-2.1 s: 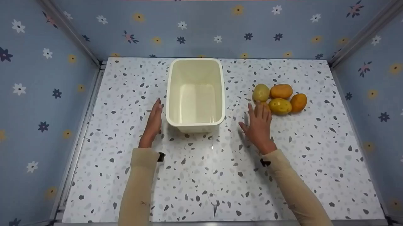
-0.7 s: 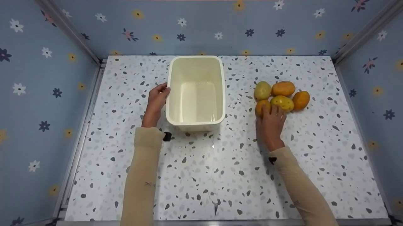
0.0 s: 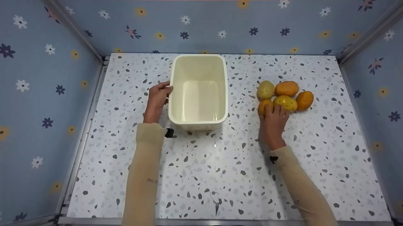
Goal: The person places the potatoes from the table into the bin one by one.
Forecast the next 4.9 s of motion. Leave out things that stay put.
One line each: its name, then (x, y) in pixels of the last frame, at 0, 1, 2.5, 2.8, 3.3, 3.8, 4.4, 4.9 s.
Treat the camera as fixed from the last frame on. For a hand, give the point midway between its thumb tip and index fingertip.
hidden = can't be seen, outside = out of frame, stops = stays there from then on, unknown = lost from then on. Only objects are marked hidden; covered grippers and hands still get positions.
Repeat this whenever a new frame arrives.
small orange potato: (265, 108) (262, 100) (250, 81) (246, 79) (237, 75) (227, 71) (217, 70) (209, 68)
right hand: (257, 106) (256, 100) (245, 83) (241, 80) (232, 77) (223, 73) (214, 72) (205, 70)

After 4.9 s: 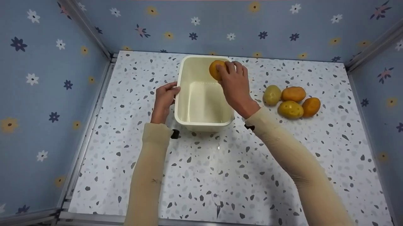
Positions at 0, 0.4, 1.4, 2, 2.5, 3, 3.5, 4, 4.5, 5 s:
small orange potato: (218, 70) (214, 68) (206, 63) (203, 59) (198, 65) (195, 67) (196, 67) (197, 69) (204, 75) (211, 82)
right hand: (213, 71) (208, 70) (199, 64) (196, 62) (194, 69) (193, 72) (193, 74) stops

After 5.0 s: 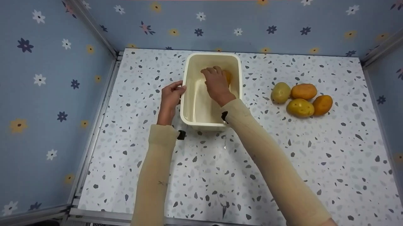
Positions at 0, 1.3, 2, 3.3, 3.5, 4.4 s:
right hand: (200, 74) (229, 60) (259, 73) (273, 90) stops

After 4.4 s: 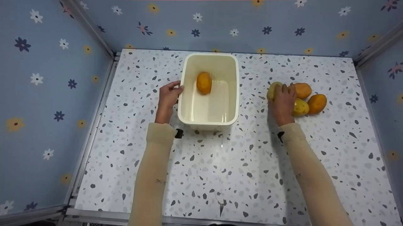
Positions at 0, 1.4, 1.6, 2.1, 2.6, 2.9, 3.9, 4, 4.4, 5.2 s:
pale yellow-green potato: (275, 92) (276, 92) (275, 92) (273, 89) (267, 76) (261, 70) (240, 63) (239, 62) (234, 63) (225, 66)
right hand: (268, 89) (270, 89) (269, 89) (265, 85) (261, 74) (255, 69) (235, 61) (233, 61) (229, 61) (219, 65)

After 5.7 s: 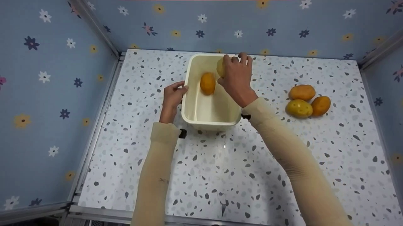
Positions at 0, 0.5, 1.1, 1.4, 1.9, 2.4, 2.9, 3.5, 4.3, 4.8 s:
pale yellow-green potato: (224, 68) (222, 67) (221, 64) (221, 67) (223, 70) (223, 72) (222, 73) (219, 83) (215, 96) (215, 96)

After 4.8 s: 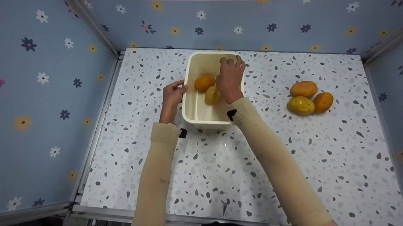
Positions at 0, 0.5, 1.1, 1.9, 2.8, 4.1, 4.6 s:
right hand: (218, 64) (220, 59) (230, 55) (257, 72) (276, 88) (293, 102) (295, 101)

